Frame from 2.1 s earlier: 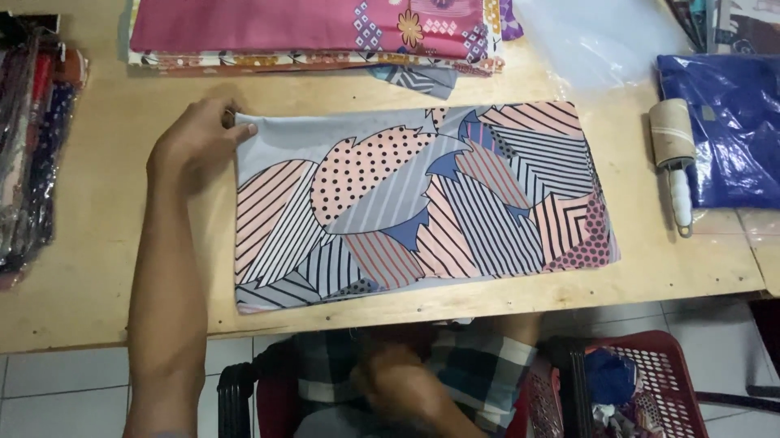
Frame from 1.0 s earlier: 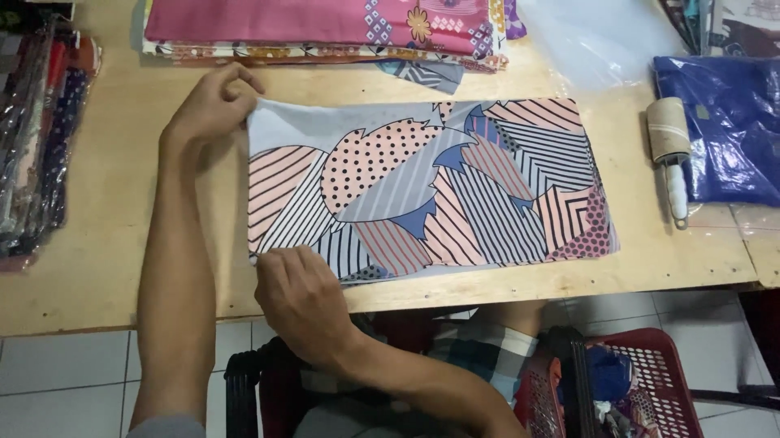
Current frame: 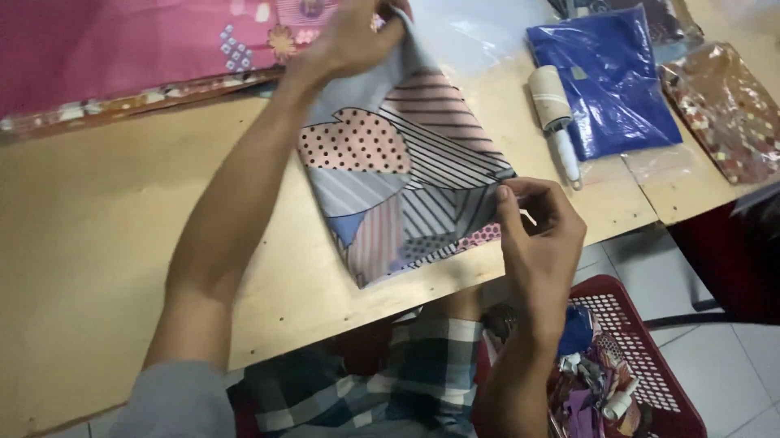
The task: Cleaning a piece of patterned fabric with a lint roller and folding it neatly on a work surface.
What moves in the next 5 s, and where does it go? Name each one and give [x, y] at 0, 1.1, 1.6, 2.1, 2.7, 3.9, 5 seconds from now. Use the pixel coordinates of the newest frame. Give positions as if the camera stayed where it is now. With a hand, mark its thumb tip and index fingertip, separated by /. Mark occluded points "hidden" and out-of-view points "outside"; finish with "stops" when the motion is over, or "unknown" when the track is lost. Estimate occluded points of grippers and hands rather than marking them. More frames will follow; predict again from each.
grey and pink patterned fabric: [396, 168] [412, 177] [419, 173] [419, 173] [419, 173] [405, 210] [335, 211]
left hand: [398, 19]/[407, 10] [458, 81]/[465, 69] [438, 189]/[427, 147] [441, 242]/[435, 198] [377, 237]/[329, 197] [249, 213]/[276, 197] [260, 290]/[262, 275]
right hand: [499, 193]/[498, 190] [524, 208]/[524, 203] [464, 177]/[472, 147] [471, 182]/[490, 160] [493, 186]/[521, 193] [497, 146]/[535, 102] [418, 251]/[418, 230]

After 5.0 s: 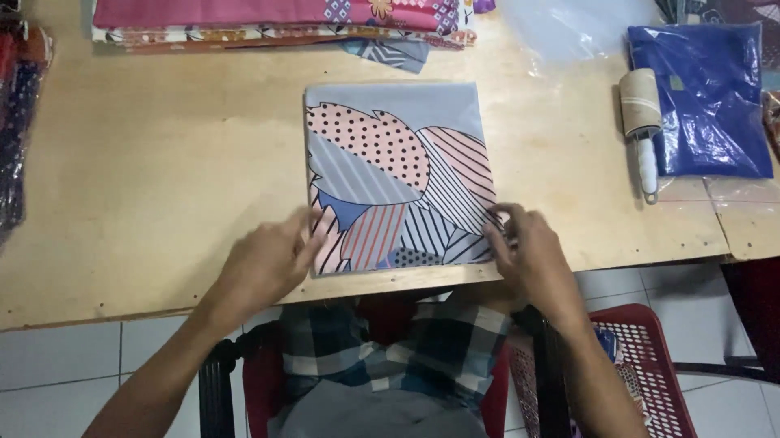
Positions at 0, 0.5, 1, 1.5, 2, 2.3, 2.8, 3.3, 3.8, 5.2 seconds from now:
lint roller with white handle: [642, 129] [642, 129] [642, 129] [642, 129] [642, 129] [650, 127] [518, 167] [381, 247] [478, 230] [478, 245]
left hand: [325, 235]/[326, 222] [383, 139]/[351, 96] [397, 197]/[369, 143] [399, 197]/[371, 146] [414, 241]/[411, 188] [403, 239]/[400, 191] [365, 223]/[352, 172] [349, 228]/[337, 176] [354, 223]/[337, 172] [366, 231]/[354, 180]
right hand: [483, 230]/[484, 210] [419, 133]/[436, 98] [411, 194]/[423, 155] [417, 191]/[426, 156] [577, 153]/[598, 135] [636, 140]/[670, 138] [514, 188]/[511, 199] [372, 264]/[389, 281] [462, 252]/[480, 266] [467, 261]/[478, 279]

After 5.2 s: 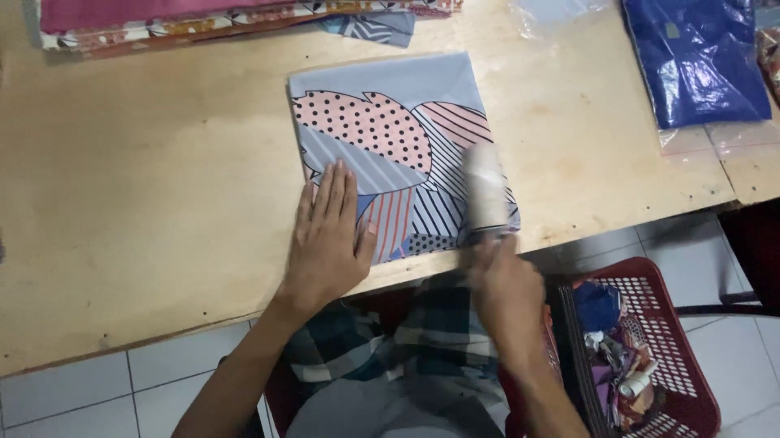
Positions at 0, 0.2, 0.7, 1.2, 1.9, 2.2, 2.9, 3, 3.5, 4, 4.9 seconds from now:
lint roller with white handle: [490, 225] [406, 245] [530, 211] [495, 226] [503, 214] [505, 204] [375, 144] [374, 108] [395, 80] [420, 127] [465, 181]
left hand: [373, 226]/[353, 173] [369, 223]/[355, 169] [376, 220]/[355, 169] [376, 220]/[352, 166] [377, 222]/[352, 169] [379, 222]/[352, 170] [399, 249]/[421, 217] [400, 248]/[420, 218] [406, 249]/[423, 223] [432, 253]/[457, 217] [439, 256]/[468, 225]
right hand: [480, 243]/[492, 259] [411, 264]/[421, 276] [517, 229]/[533, 248] [480, 245]/[497, 254] [484, 234]/[507, 235] [498, 222]/[511, 238] [398, 157]/[397, 151] [393, 127]/[394, 122] [408, 99]/[420, 99] [437, 142]/[438, 137] [477, 197]/[479, 189]

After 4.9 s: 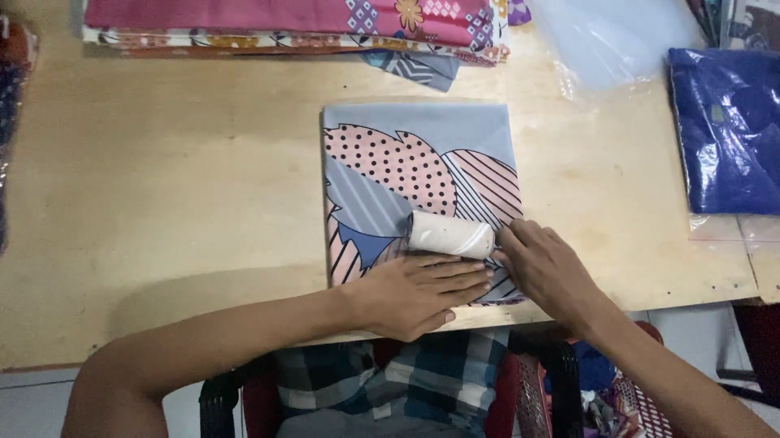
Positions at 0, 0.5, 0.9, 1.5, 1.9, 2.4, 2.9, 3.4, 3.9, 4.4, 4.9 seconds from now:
lint roller with white handle: [490, 241] [495, 111] [531, 152] [516, 149] [528, 109] [510, 195] [514, 100] [477, 198] [466, 94] [441, 203] [409, 115]
left hand: [453, 317]/[487, 289] [454, 314]/[487, 285] [504, 314]/[533, 280] [503, 320]/[535, 282] [504, 316]/[537, 287] [505, 315]/[535, 288] [506, 319]/[540, 288] stops
right hand: [498, 255]/[500, 245] [496, 120]/[503, 119] [536, 166]/[541, 164] [524, 164]/[531, 162] [534, 121]/[541, 121] [515, 208]/[522, 203] [521, 114]/[528, 114] [483, 211]/[488, 197] [465, 104]/[479, 104] [450, 213]/[452, 196] [418, 129]/[414, 112]

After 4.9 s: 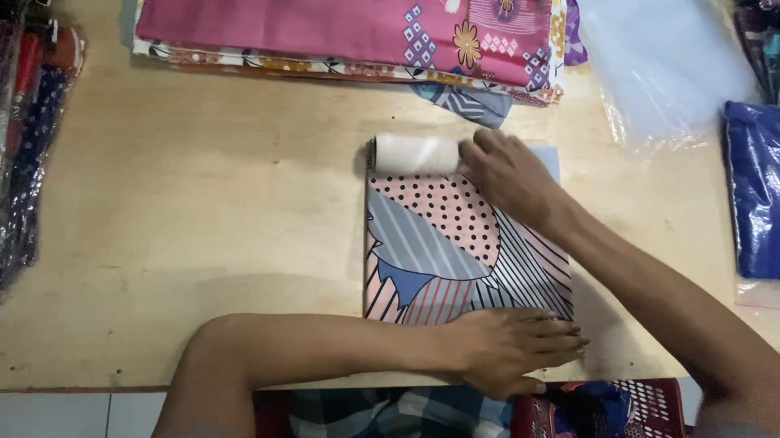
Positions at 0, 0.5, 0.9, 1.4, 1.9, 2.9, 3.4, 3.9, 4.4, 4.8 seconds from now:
lint roller with white handle: [456, 157] [467, 190] [438, 192] [439, 127] [520, 198] [547, 203] [439, 250] [541, 230] [447, 282] [522, 266]
left hand: [546, 391]/[586, 353] [551, 390]/[586, 353] [553, 393]/[584, 352] [551, 394]/[585, 356] [476, 241]/[470, 212] [431, 216]/[415, 158] [416, 238]/[413, 183] [420, 239]/[409, 182] [421, 280]/[418, 220] [430, 282]/[418, 219]
right hand: [464, 172]/[462, 153] [472, 207]/[480, 199] [457, 205]/[447, 182] [440, 140]/[450, 129] [519, 216]/[520, 228] [539, 222]/[545, 235] [438, 265]/[448, 281] [530, 245]/[544, 266] [439, 301]/[453, 321] [513, 278]/[524, 301]

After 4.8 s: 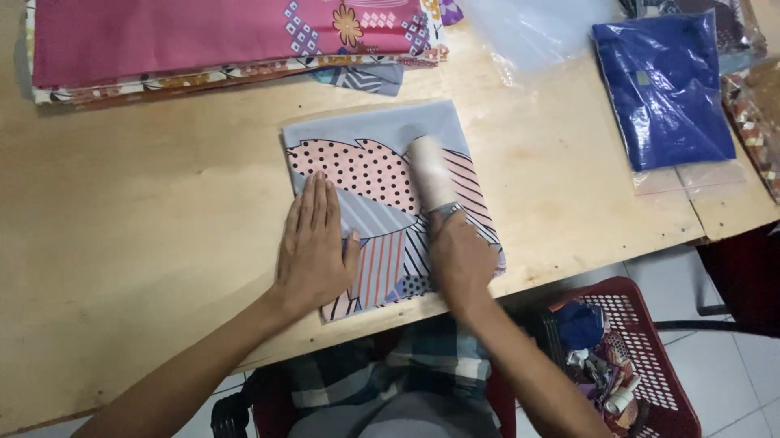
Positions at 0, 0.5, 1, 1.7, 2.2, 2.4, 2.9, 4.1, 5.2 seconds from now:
lint roller with white handle: [441, 204] [415, 242] [444, 241] [397, 282] [490, 250] [499, 249] [437, 282] [567, 202] [567, 202]
left hand: [358, 235]/[334, 184] [353, 249]/[335, 197] [362, 258]/[338, 206] [369, 263]/[351, 207] [373, 260]/[354, 205] [375, 264]/[355, 210] [381, 266]/[357, 205] [406, 284]/[410, 235] [332, 317]/[358, 284]
right hand: [435, 216]/[453, 235] [414, 255]/[428, 271] [441, 257]/[455, 273] [395, 297]/[412, 310] [482, 263]/[495, 284] [492, 260]/[505, 280] [430, 294]/[449, 309] [481, 235]/[508, 223] [489, 246]/[500, 224]

